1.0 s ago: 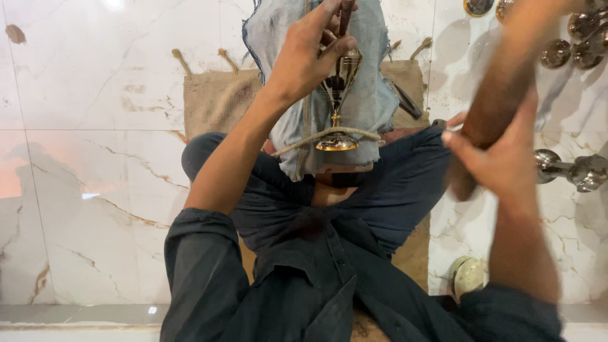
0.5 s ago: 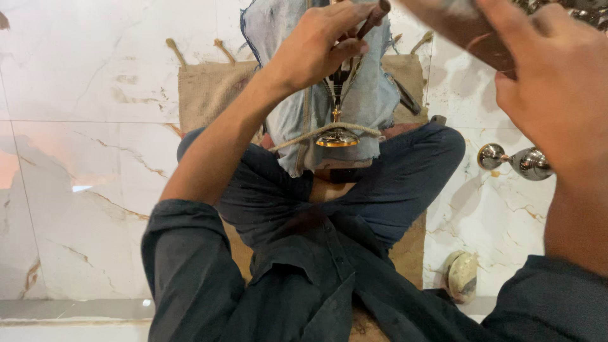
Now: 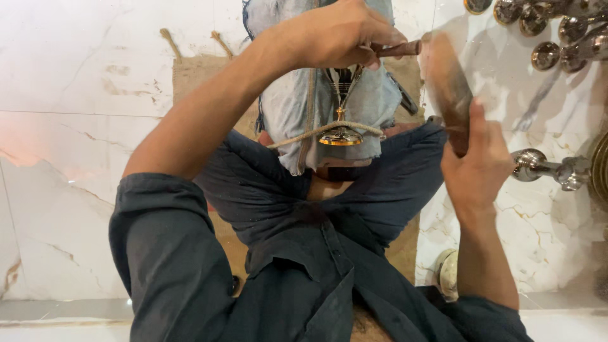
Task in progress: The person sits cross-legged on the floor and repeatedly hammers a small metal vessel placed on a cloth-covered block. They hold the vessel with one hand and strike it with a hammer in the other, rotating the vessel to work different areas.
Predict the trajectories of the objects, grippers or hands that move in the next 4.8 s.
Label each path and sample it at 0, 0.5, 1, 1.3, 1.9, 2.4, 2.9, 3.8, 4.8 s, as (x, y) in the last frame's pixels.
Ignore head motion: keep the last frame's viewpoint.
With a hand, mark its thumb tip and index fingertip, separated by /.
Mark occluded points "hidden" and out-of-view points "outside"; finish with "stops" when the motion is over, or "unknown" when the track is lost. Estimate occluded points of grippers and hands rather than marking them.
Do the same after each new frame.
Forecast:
wooden mallet stick: (449, 93) (520, 77) (429, 9) (330, 17) (481, 28) (344, 24) (478, 34) (456, 104) (440, 70)
small brown chisel: (395, 50) (391, 23) (326, 26) (312, 38) (352, 22) (324, 48) (336, 27) (395, 51) (334, 36)
left hand: (376, 60)/(404, 36) (373, 47)/(400, 13) (346, 38)/(335, 15) (337, 43)/(323, 35) (361, 33)/(352, 17) (350, 44)/(334, 37) (359, 34)/(349, 17) (373, 62)/(391, 47) (350, 42)/(340, 35)
right hand: (448, 133)/(498, 98) (461, 109)/(529, 59) (488, 52)/(487, 6) (478, 66)/(470, 24) (498, 69)/(500, 23) (469, 87)/(458, 47) (486, 78)/(489, 32) (417, 130)/(471, 105) (491, 81)/(502, 53)

